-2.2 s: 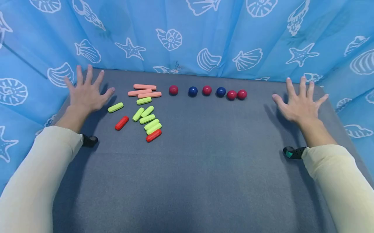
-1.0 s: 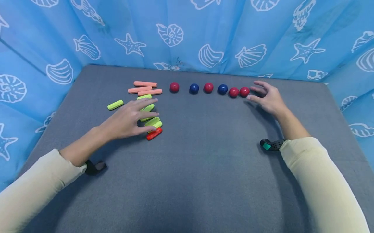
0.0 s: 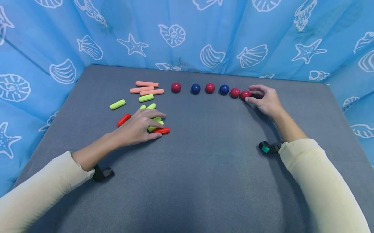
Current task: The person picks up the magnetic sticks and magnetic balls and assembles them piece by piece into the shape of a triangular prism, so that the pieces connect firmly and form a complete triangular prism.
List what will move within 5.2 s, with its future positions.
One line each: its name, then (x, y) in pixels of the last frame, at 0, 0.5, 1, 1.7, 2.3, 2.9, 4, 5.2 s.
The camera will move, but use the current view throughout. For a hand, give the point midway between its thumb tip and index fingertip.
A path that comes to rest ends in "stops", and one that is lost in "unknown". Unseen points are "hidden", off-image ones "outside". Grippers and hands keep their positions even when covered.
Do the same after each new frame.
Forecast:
short red magnetic stick: (161, 131) (175, 128) (188, 125) (201, 123) (204, 125) stops
red magnetic ball: (245, 95) (240, 107) (227, 120) (216, 124) stops
red magnetic ball: (176, 87) (176, 87) (176, 87) (176, 87) (176, 87) (176, 87) (176, 90) (191, 123)
left hand: (166, 132) (180, 128) (193, 125) (205, 123) (208, 125) (203, 115) (183, 85) (198, 119)
right hand: (251, 93) (247, 106) (233, 120) (222, 124) stops

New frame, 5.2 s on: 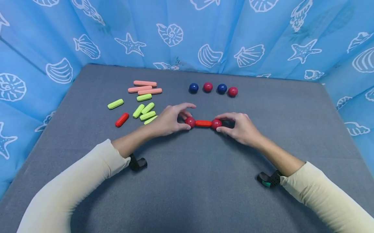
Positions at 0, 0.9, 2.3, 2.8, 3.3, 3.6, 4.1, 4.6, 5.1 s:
lime green magnetic stick: (154, 124) (154, 124) (180, 108) (189, 112) (191, 115) (190, 117) stops
left hand: (197, 118) (159, 114) (181, 99) (191, 103) (195, 106) (194, 107) (194, 108) (169, 104) (162, 114)

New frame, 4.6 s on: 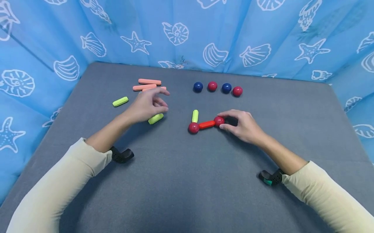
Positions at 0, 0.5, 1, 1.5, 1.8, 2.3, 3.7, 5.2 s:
red magnetic ball: (193, 128) (194, 129) (195, 132) (196, 132) (197, 133) (198, 134) (202, 138) (202, 138)
lime green magnetic stick: (195, 116) (195, 117) (194, 120) (194, 120) (194, 121) (194, 122) (195, 127) (195, 127)
lime green magnetic stick: (155, 118) (158, 118) (163, 117) (193, 106) (205, 107) (209, 109) (206, 114) (206, 114)
blue magnetic ball: (198, 87) (198, 87) (198, 87) (198, 87) (198, 87) (198, 87) (198, 87) (195, 108)
left hand: (173, 103) (166, 113) (170, 108) (195, 96) (207, 99) (210, 102) (198, 79) (200, 102)

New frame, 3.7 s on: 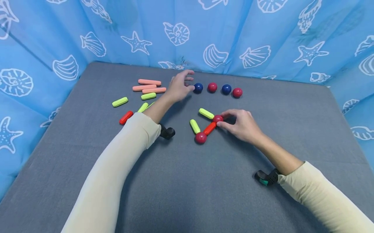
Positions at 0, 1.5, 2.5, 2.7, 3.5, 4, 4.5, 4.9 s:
blue magnetic ball: (198, 87) (196, 108) (194, 111) (194, 111) (194, 111) (194, 111) (192, 115) (192, 115)
left hand: (199, 80) (200, 102) (197, 113) (199, 119) (202, 122) stops

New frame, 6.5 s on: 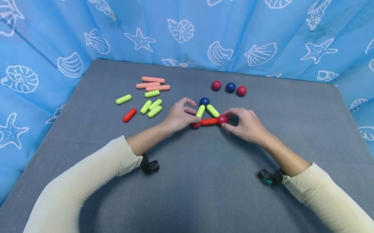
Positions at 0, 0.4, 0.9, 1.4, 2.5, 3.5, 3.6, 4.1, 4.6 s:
red magnetic ball: (222, 120) (219, 125) stops
lime green magnetic stick: (155, 111) (155, 111) (155, 111) (158, 109) (204, 97) (212, 96) stops
left hand: (202, 112) (200, 114) (200, 114) (166, 106) (209, 91) (182, 95) (176, 95) (161, 101) (165, 100)

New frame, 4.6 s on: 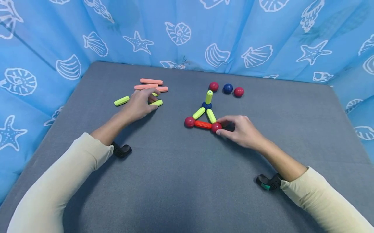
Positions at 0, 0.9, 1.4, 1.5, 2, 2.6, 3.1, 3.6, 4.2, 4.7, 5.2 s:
lime green magnetic stick: (156, 104) (192, 114) (192, 113) (190, 113) stops
red magnetic ball: (238, 92) (238, 92) (238, 92) (238, 92) (238, 92) (238, 92) (238, 92) (235, 85) (212, 89) (210, 90) (209, 89)
left hand: (163, 101) (197, 109) (196, 110) (195, 110) (192, 114) stops
right hand: (221, 128) (221, 127) (220, 127) (220, 127) (219, 129) (232, 103) (245, 88) (239, 82) (217, 87) (215, 87) (227, 80)

